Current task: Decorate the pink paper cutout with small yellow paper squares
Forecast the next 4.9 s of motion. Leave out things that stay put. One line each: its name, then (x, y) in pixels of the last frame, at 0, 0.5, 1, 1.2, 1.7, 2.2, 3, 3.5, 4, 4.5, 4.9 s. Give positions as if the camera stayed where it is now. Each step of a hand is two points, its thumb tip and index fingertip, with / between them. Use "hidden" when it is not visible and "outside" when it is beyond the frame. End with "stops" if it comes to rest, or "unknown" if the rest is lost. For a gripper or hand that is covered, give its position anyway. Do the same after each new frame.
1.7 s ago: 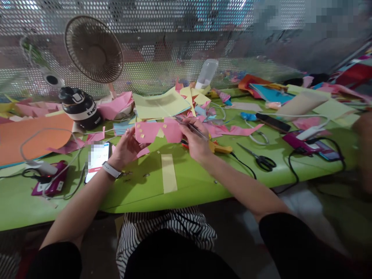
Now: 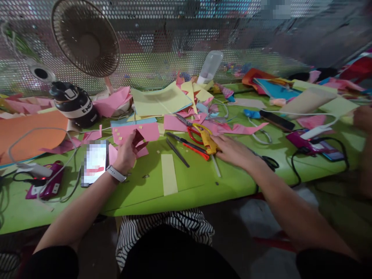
pink paper cutout with yellow squares: (136, 132) (138, 132) (139, 132) (140, 132) (141, 133) (140, 132) (133, 129) stops
metal tweezers: (178, 153) (178, 153) (178, 153) (178, 153) (178, 153) (178, 153) (178, 153) (178, 153) (176, 150) (174, 159) (186, 163)
yellow hot glue gun: (208, 142) (201, 131) (171, 142) (172, 142) (172, 141) (188, 141) (206, 140) (202, 138) (202, 141) (203, 144) (203, 144)
left hand: (136, 130)/(139, 132) (137, 132)/(143, 132) (143, 135)/(145, 133) (143, 136)/(144, 133) (144, 137)/(144, 134) (143, 136)/(144, 134) (136, 131)/(136, 129) (136, 130)/(135, 129) (131, 128)/(131, 128) (133, 130)/(132, 129) (134, 131)/(133, 129)
right hand: (216, 151)/(208, 137) (195, 139)/(191, 139) (164, 153)/(174, 153) stops

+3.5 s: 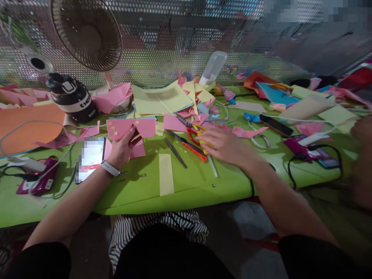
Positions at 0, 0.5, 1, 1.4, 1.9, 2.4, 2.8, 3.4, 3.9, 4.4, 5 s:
pink paper cutout with yellow squares: (131, 126) (126, 125) (128, 126) (129, 127) (139, 131) stops
metal tweezers: (176, 153) (175, 150) (172, 160) (184, 164) (190, 160) (205, 167) (210, 153) (210, 151) (179, 151) (187, 140) (183, 141)
plain pink paper piece: (135, 150) (135, 150) (135, 150) (135, 150) (135, 150) (135, 150) (135, 150) (135, 150) (106, 154) stops
left hand: (135, 128)/(134, 126) (129, 126)/(129, 126) (131, 128)/(131, 127) (133, 128)/(132, 127) (143, 135)/(143, 132) (143, 134)/(142, 131) (142, 132)/(141, 129) (142, 133)/(143, 131) (145, 135)/(146, 137) (142, 134)/(142, 133) (143, 135)/(145, 133)
right hand: (202, 145)/(193, 143) (176, 147)/(179, 153) (168, 160)/(174, 151) (177, 166)/(173, 164) (177, 164)/(173, 161) (189, 171)/(187, 164) (195, 153)/(195, 150) (194, 149)/(193, 149) (164, 149)/(160, 147) (174, 137)/(173, 134) (172, 137)/(173, 133)

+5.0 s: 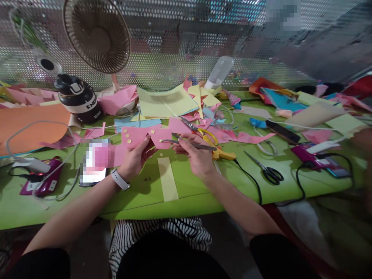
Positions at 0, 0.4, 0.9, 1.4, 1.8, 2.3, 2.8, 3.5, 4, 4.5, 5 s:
pink paper cutout with yellow squares: (146, 134) (150, 136) (151, 136) (151, 136) (150, 135) (151, 136) (151, 136) (153, 137) (153, 138) (155, 142) (154, 138)
metal tweezers: (191, 145) (193, 146) (192, 147) (191, 146) (190, 146) (191, 145) (192, 146) (192, 146) (198, 146) (198, 146) (195, 150)
left hand: (150, 138)/(151, 136) (153, 140)/(155, 138) (153, 140)/(156, 137) (153, 140)/(156, 137) (153, 140)/(156, 137) (154, 141)/(156, 137) (154, 140)/(157, 137) (154, 141)/(158, 138) (154, 142)/(158, 140) (158, 146)/(159, 144) (163, 151)/(161, 144)
right hand: (180, 141)/(181, 137) (182, 141)/(187, 136) (181, 141)/(186, 138) (181, 141)/(184, 138) (181, 142)/(185, 139) (182, 141)/(185, 139) (183, 141)/(186, 139) (182, 143)/(185, 139) (191, 139)/(191, 137) (182, 145)/(187, 135) (178, 148)/(182, 139)

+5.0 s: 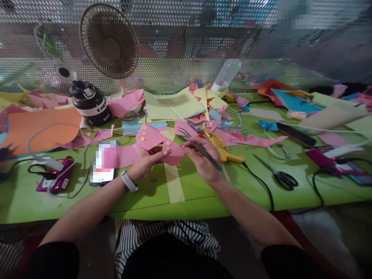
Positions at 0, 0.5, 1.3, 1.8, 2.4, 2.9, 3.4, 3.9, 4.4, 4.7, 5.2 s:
pink paper cutout with yellow squares: (160, 139) (158, 140) (167, 136) (162, 140) (170, 134) (166, 137) (152, 130) (150, 130) (153, 131) stops
metal tweezers: (202, 151) (202, 155) (232, 155) (228, 153) (241, 149) (232, 151) (221, 166) (212, 172) (201, 172) stops
yellow hot glue gun: (223, 153) (223, 153) (223, 153) (223, 153) (223, 153) (223, 153) (223, 153) (223, 153) (219, 149) (219, 149) (237, 148)
left hand: (170, 152)/(167, 145) (169, 149)/(166, 146) (169, 150)/(169, 148) (169, 150)/(168, 149) (168, 147)/(168, 150) (172, 158)/(173, 144) (162, 144)/(158, 135) (160, 142)/(157, 135) (162, 145)/(158, 137) (163, 147)/(159, 138) (164, 147)/(163, 140)
right hand: (184, 149)/(188, 141) (180, 149)/(182, 139) (189, 143)/(191, 135) (185, 147)/(185, 140) (194, 139)/(198, 131) (189, 142)/(190, 134) (195, 152)/(183, 148) (195, 163)/(183, 159) (231, 160)/(219, 146) (226, 161)/(218, 144) (229, 155)/(232, 150)

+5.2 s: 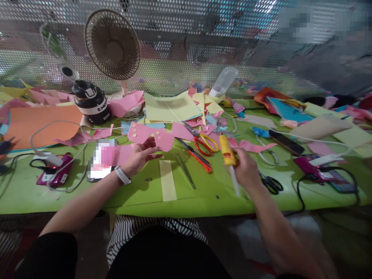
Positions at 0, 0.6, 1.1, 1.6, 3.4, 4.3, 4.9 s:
metal tweezers: (186, 171) (186, 171) (186, 171) (186, 171) (186, 171) (191, 170) (207, 162)
yellow hot glue gun: (227, 152) (188, 153) (188, 152) (186, 156) (221, 152) (216, 152) (216, 152)
right hand: (222, 159)/(224, 153) (177, 166)/(187, 165) (177, 164)/(187, 165) (175, 166)/(185, 166) (210, 158)/(214, 152) (185, 175)/(193, 174) (200, 155)/(199, 156)

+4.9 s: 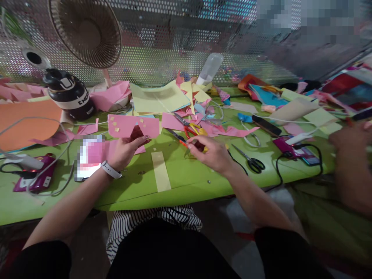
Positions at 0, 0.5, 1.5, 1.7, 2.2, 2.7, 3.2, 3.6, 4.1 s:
metal tweezers: (198, 146) (202, 134) (194, 134) (186, 132) (177, 136) (204, 140) (195, 138) (160, 139) (175, 135)
right hand: (191, 144)/(189, 145) (190, 140)/(186, 139) (189, 142)/(187, 144) (180, 139)/(177, 140) (173, 145)/(171, 145) (200, 142)/(197, 145) (187, 140)/(183, 143) (164, 142)/(161, 144) (182, 133)/(175, 135)

